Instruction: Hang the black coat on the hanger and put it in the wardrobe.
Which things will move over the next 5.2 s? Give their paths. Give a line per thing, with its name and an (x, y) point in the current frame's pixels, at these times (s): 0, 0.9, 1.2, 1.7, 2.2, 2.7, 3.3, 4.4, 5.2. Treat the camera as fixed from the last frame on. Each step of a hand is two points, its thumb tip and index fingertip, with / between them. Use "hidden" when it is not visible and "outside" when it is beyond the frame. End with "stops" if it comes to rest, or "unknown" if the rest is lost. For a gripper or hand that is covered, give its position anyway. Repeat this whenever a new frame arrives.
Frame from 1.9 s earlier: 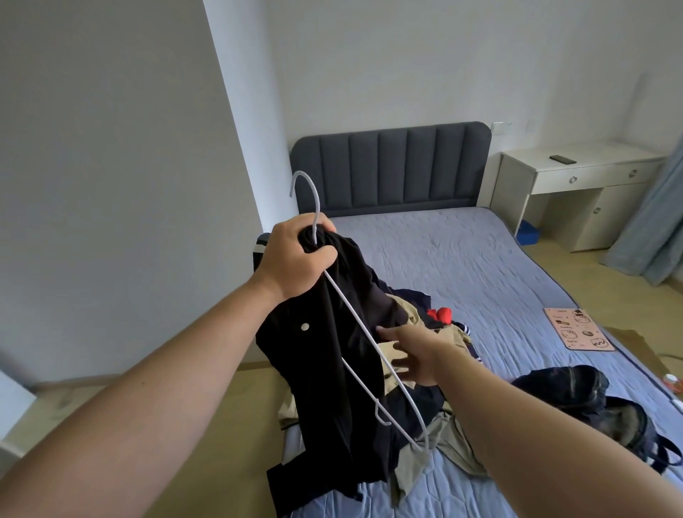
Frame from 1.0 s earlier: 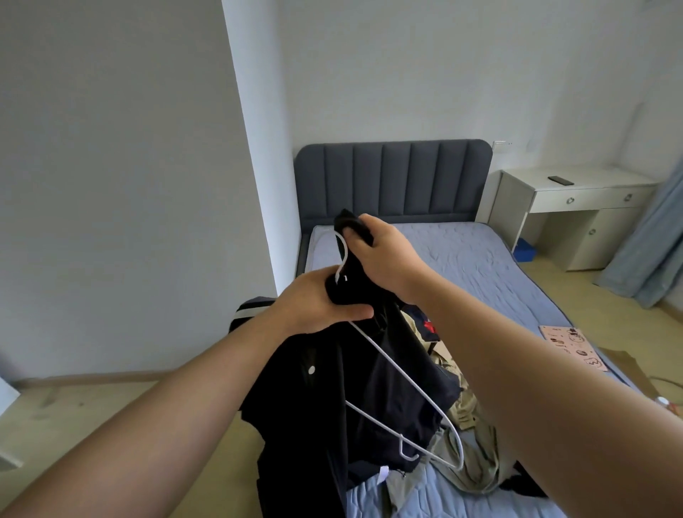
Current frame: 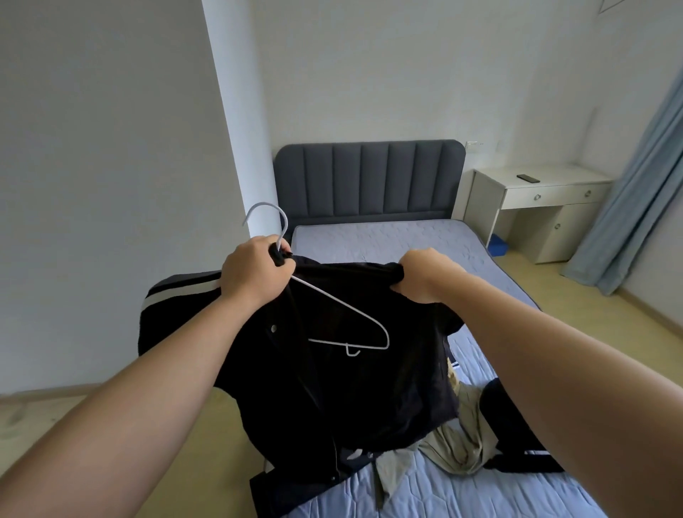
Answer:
black coat with striped sleeves: (315, 358) (241, 357) (205, 373) (56, 444) outside outside outside outside outside
white wire hanger: (302, 288) (203, 254) (161, 269) outside outside outside outside outside outside
left hand: (289, 261)/(290, 257) (222, 257)/(217, 254) (189, 276)/(176, 264) outside outside outside outside outside outside
right hand: (394, 284)/(410, 285) (249, 288)/(259, 302) (205, 293)/(219, 298) (7, 348)/(42, 363) outside outside outside outside outside

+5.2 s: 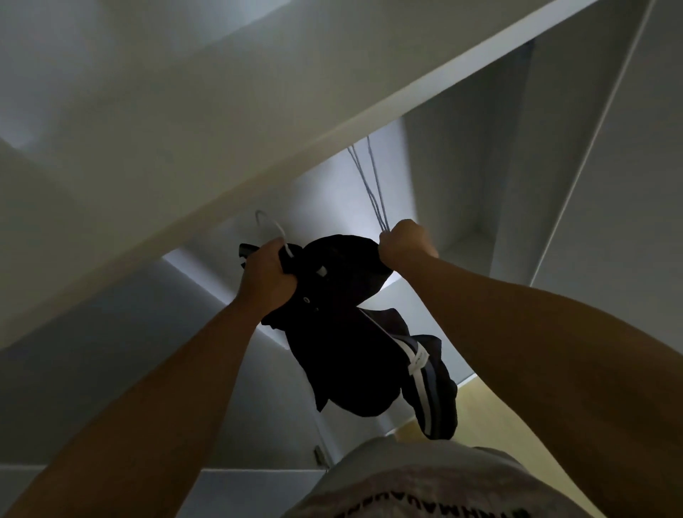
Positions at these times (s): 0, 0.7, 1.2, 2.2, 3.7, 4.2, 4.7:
black coat with striped sleeves: (347, 331) (361, 299) (389, 287) (371, 267) (345, 264) (358, 255) (352, 245)
white wire hanger: (289, 253) (323, 216) (342, 198) (326, 152) (332, 219) stops
pair of empty white wire hangers: (374, 192) (462, 141) (444, 156) (438, 156) stops
left hand: (289, 268)/(289, 265) (326, 235)/(326, 225) (348, 214)/(341, 210) (332, 190)/(324, 168) (322, 227)/(312, 223) (332, 259)/(324, 243) (339, 304)/(337, 295)
right hand: (391, 241)/(395, 247) (472, 189)/(477, 191) (462, 206)/(482, 183) (377, 197)/(373, 193) (365, 231)/(394, 222) (397, 268)/(402, 262) (393, 295)/(394, 295)

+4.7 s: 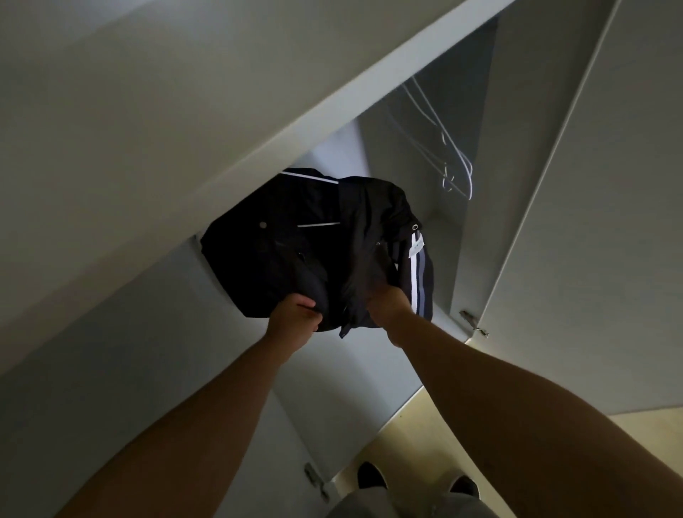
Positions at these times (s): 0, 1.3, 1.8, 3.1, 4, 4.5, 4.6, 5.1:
black coat with striped sleeves: (320, 251) (340, 266) (315, 248) (327, 251) (329, 259) (324, 268) stops
left hand: (315, 319)/(312, 308) (336, 271)/(321, 252) (333, 288)/(322, 288) (380, 319)/(372, 304) (376, 339)/(376, 339) (368, 341)/(369, 343) (372, 349)/(371, 343) (375, 345)/(371, 337)
right hand: (373, 299)/(373, 298) (318, 253)/(319, 224) (352, 310)/(354, 299) (362, 333)/(372, 326) (389, 335)/(382, 328) (384, 345)/(383, 345) (383, 347)/(384, 349) (377, 355)/(376, 357)

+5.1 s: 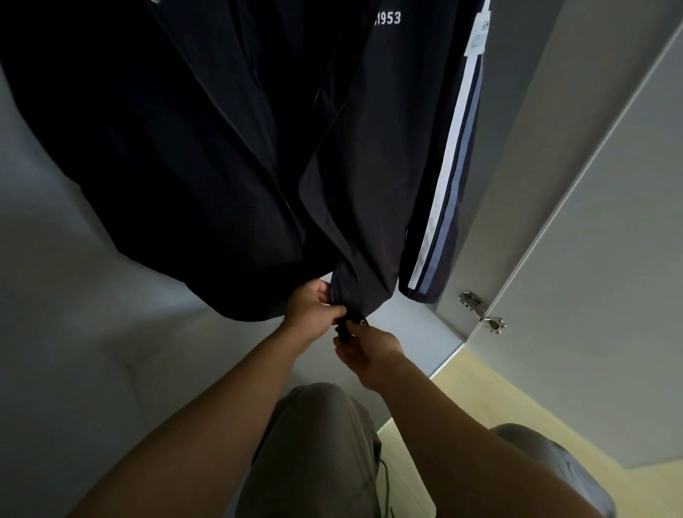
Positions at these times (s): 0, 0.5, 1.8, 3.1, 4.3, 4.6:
black coat with striped sleeves: (277, 144) (286, 151) (295, 153) (286, 158) (275, 163) (274, 165)
left hand: (341, 311)/(336, 297) (325, 305)/(325, 304) (319, 300)/(318, 301) (316, 313)/(306, 324) (308, 339)/(304, 326) (302, 351)/(289, 321)
right hand: (344, 326)/(340, 331) (336, 335)/(338, 337) (333, 324)/(327, 330) (328, 324)/(326, 326) (320, 326)/(309, 323) (332, 282)/(322, 270)

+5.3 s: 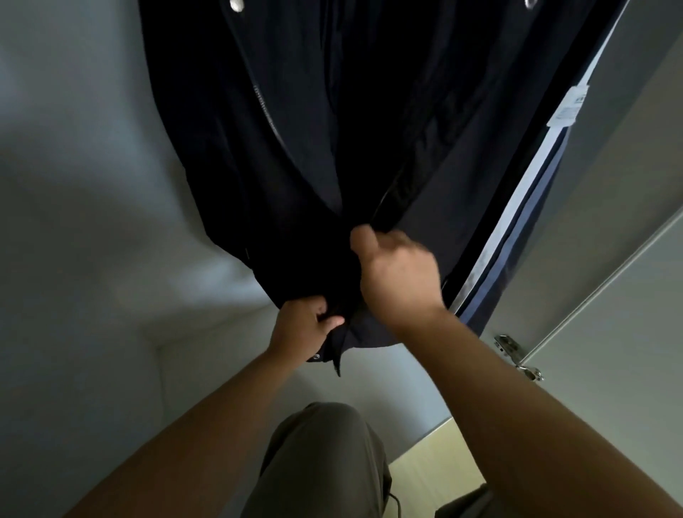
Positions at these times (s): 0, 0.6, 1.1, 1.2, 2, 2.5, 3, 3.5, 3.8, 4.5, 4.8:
black coat with striped sleeves: (352, 166) (373, 139) (383, 104) (387, 94) (367, 95) (370, 93) (377, 79) (367, 81) (354, 84) (370, 71) (370, 62)
left hand: (341, 316)/(319, 322) (363, 241)/(353, 244) (377, 176)/(367, 178) (377, 171)/(362, 176) (397, 24)/(381, 43) outside/(373, 0) outside outside outside outside outside
right hand: (374, 274)/(370, 254) (397, 205)/(393, 192) (418, 133)/(412, 117) (432, 90)/(427, 74) outside outside outside outside outside outside outside

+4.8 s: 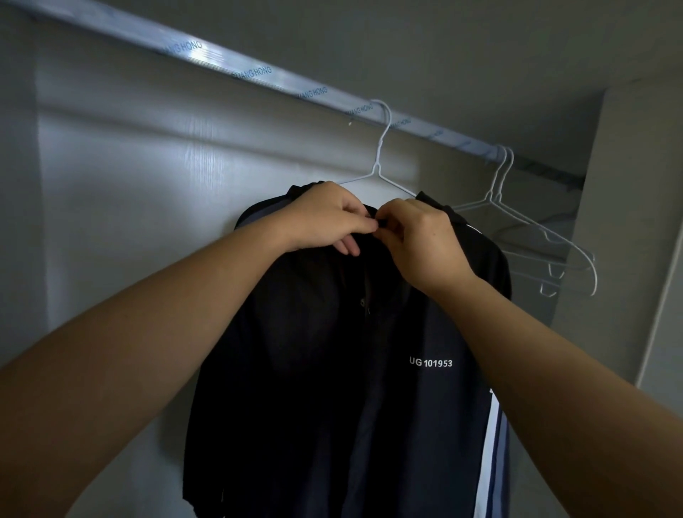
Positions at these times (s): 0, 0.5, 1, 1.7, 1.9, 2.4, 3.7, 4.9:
left hand: (370, 227)/(370, 231) (366, 224)/(368, 228) (366, 222)/(367, 230) (368, 222)/(366, 221) (370, 222)/(372, 210) (339, 276)/(334, 272) (352, 295)/(352, 299) (360, 323)/(346, 313)
right hand: (377, 229)/(381, 220) (368, 229)/(377, 209) (382, 226)/(377, 227) (373, 268)/(396, 259) (329, 316)/(369, 311) (361, 311)/(373, 298) (363, 314)/(361, 298) (365, 333)/(361, 325)

